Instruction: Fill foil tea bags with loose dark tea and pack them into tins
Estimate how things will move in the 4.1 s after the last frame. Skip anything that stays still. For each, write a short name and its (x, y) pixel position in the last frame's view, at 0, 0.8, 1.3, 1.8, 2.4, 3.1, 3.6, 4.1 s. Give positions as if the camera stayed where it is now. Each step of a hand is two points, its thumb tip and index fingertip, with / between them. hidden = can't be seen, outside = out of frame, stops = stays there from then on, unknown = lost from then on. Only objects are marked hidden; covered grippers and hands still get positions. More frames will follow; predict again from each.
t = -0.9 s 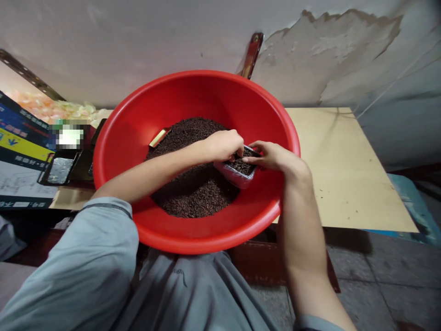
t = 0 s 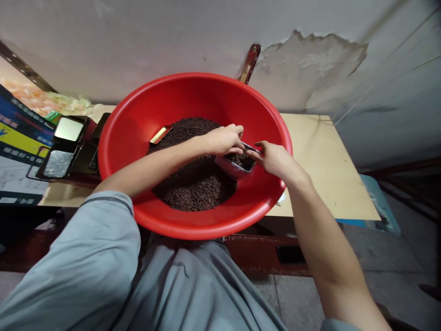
red rectangular tea tin: (236, 164) (242, 136) (180, 140) (182, 144) (173, 147) stops
translucent plastic liner bag of tea: (238, 159) (255, 124) (188, 134) (189, 138) (184, 119) (182, 120) (182, 124) (185, 126)
left hand: (236, 155)/(240, 149) (225, 141)/(257, 93) (175, 150)/(187, 111) (171, 112)/(177, 136) (144, 96)/(142, 62) (142, 109)/(143, 91) (179, 121)/(185, 120) (179, 124)/(182, 122)
right hand: (244, 156)/(251, 146) (258, 148)/(269, 78) (192, 150)/(190, 99) (213, 119)/(201, 138) (228, 96)/(230, 79) (234, 96)/(238, 83) (170, 138)/(170, 130) (181, 125)/(177, 120)

